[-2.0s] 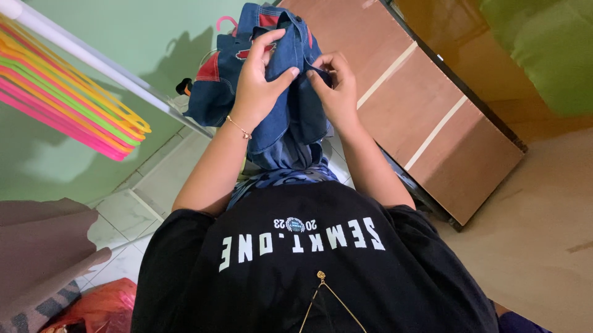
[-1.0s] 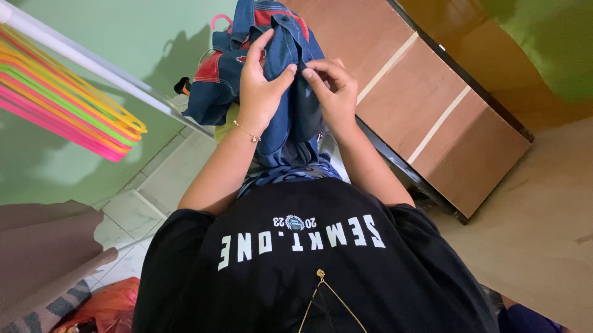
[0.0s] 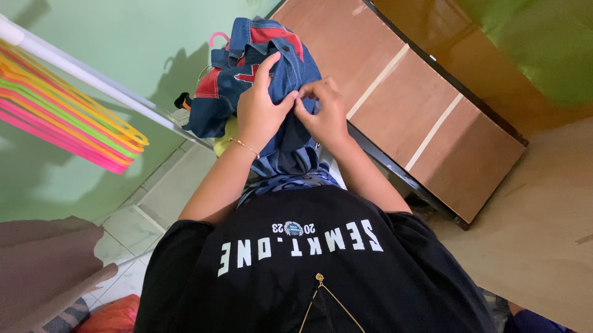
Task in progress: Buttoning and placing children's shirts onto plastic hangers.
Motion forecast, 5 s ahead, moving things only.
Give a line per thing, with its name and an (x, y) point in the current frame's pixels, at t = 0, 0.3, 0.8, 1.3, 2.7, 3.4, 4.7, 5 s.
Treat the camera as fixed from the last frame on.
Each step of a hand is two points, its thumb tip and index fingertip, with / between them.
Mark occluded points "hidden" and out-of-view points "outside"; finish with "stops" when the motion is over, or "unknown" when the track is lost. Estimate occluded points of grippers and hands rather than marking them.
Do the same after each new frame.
blue and red denim child's shirt: (269, 88) (268, 84) (270, 95) (273, 101) (276, 107) (278, 104) (288, 118) (289, 123)
pink plastic hanger: (221, 41) (220, 39) (222, 45) (221, 52) (229, 61) (233, 54) (293, 80) (299, 80)
left hand: (296, 95)/(276, 54) (292, 97)/(273, 56) (281, 87)/(263, 46) (264, 77)/(255, 40) (242, 84)/(226, 69) (242, 91)/(241, 78) (253, 110)/(263, 86) (257, 109)/(268, 86)
right hand: (297, 100)/(302, 95) (297, 104)/(302, 99) (286, 108)/(295, 97) (310, 95)/(310, 92) (316, 134)/(313, 131) (327, 104)/(322, 105) (337, 82)/(342, 60) (326, 97)/(331, 81)

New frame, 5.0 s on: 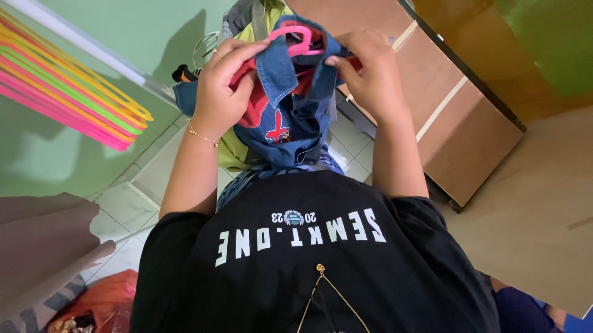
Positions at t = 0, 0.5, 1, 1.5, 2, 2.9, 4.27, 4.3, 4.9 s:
blue and red denim child's shirt: (287, 91) (294, 85) (303, 85) (301, 68) (297, 54) (264, 88) (265, 87) (265, 86) (283, 94)
pink plastic hanger: (298, 42) (343, 25) (300, 46) (262, 39) (186, 45) (180, 75) (201, 62) (204, 63) (267, 62)
left hand: (252, 74)/(264, 47) (247, 67)/(252, 49) (306, 81)/(288, 37) (279, 43)/(271, 43) (205, 39)/(198, 45) (186, 83)/(184, 85) (211, 64)/(205, 65) (214, 64)/(207, 64) (271, 67)/(270, 65)
right hand: (328, 63)/(334, 44) (359, 46)/(372, 37) (322, 67)/(332, 51) (359, 51)/(361, 39) (389, 10)/(389, 3) (347, 43)/(360, 33) (355, 35)/(360, 33) (358, 31)/(366, 29) (333, 62)/(342, 16)

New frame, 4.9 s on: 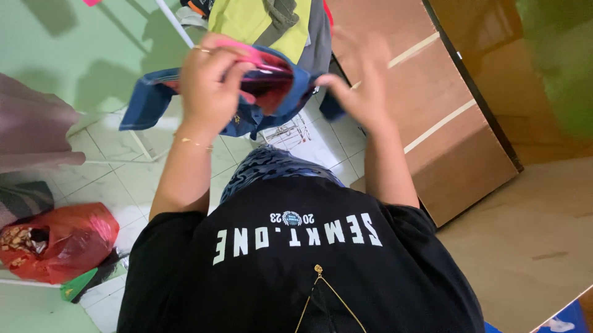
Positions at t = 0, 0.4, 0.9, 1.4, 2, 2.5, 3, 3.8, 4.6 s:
blue and red denim child's shirt: (255, 94) (275, 101) (284, 66) (326, 53) (301, 55) (298, 57) (293, 52) (198, 75) (60, 135)
pink plastic hanger: (246, 56) (295, 63) (374, 25) (454, 16) (414, 25) (414, 12) outside (248, 38) outside
left hand: (249, 62)/(248, 59) (277, 75)/(265, 46) (201, 51)/(200, 39) (177, 51)/(190, 31) (260, 93)/(250, 66) (240, 88)/(225, 89) (226, 98)/(210, 102) (161, 106)/(146, 99) (34, 142)/(25, 137)
right hand: (314, 79)/(336, 34) (304, 74)/(310, 65) (373, 36)/(378, 29) (438, 29)/(441, 24) (390, 36)/(391, 30) (410, 23)/(411, 15) (398, 5)/outside (256, 58)/(249, 38) (30, 129)/(10, 105)

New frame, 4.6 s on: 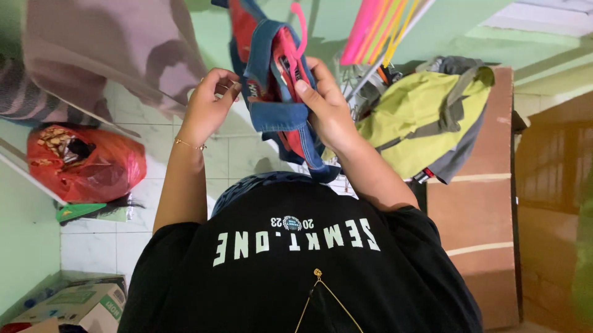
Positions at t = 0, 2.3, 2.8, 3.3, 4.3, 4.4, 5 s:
blue and red denim child's shirt: (276, 93) (236, 40) (233, 38) (195, 43) (181, 49) stops
left hand: (239, 86)/(235, 79) outside (182, 5)/outside (122, 20)/(113, 11) (286, 93)/(300, 74) (309, 108)/(325, 93) (373, 166)/(392, 161)

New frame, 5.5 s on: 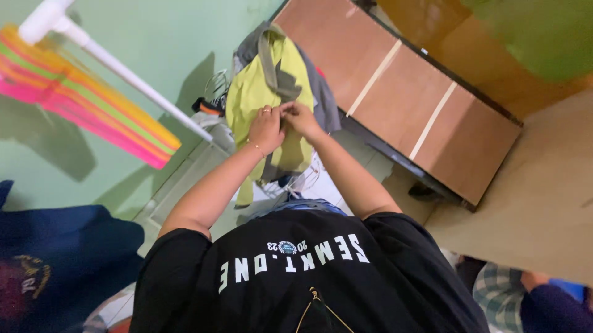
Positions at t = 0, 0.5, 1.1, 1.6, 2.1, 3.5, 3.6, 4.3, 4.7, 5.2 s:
lime green shirt with gray trim: (271, 104) (281, 87) (266, 91) (278, 64) (286, 48) (293, 50) (293, 50) (291, 59) (291, 64) (285, 51)
left hand: (283, 129)/(279, 109) (273, 127)/(274, 113) (248, 138)/(266, 125) (269, 116)/(284, 102) (288, 115)/(299, 102) (258, 113)/(255, 99) (269, 106)/(267, 95) (229, 136)/(229, 113) (251, 130)/(253, 108) (289, 125)/(289, 116)
right hand: (281, 111)/(280, 105) (287, 111)/(284, 105) (285, 116)/(282, 111) (280, 119)/(272, 96) (288, 116)/(282, 107) (283, 107)/(272, 80) (279, 120)/(269, 98) (313, 73)/(307, 67) (315, 85)/(302, 74) (312, 88)/(305, 84)

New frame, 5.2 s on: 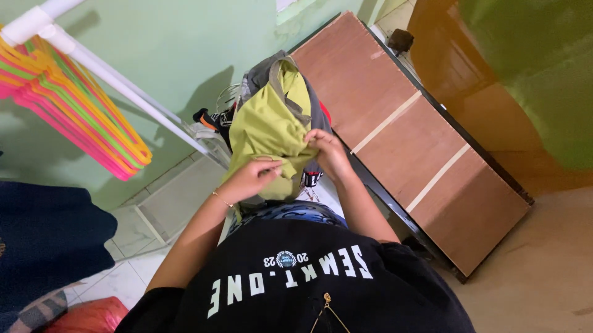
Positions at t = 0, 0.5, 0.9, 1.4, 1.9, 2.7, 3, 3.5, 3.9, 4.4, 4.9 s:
lime green shirt with gray trim: (269, 134) (281, 144) (290, 151) (302, 153) (307, 155) (301, 154) (300, 152) (311, 163) (345, 157) (310, 140) (305, 148)
left hand: (280, 173)/(283, 163) (291, 142)/(277, 121) (284, 147)/(293, 131) (277, 152)/(286, 136) (287, 159)/(290, 147) (279, 148)/(279, 137) (284, 136)/(292, 126) (300, 147)/(305, 129) (297, 166)/(298, 166) (265, 132)/(266, 141) (288, 155)/(283, 144)
right hand: (312, 143)/(306, 138) (274, 178)/(271, 180) (311, 151)/(321, 135) (331, 141)/(343, 124) (335, 135)/(347, 111) (356, 131)/(354, 121) (337, 139)/(339, 118) (334, 146)/(333, 137) (400, 138)/(395, 121) (376, 117)/(392, 102) (312, 146)/(309, 138)

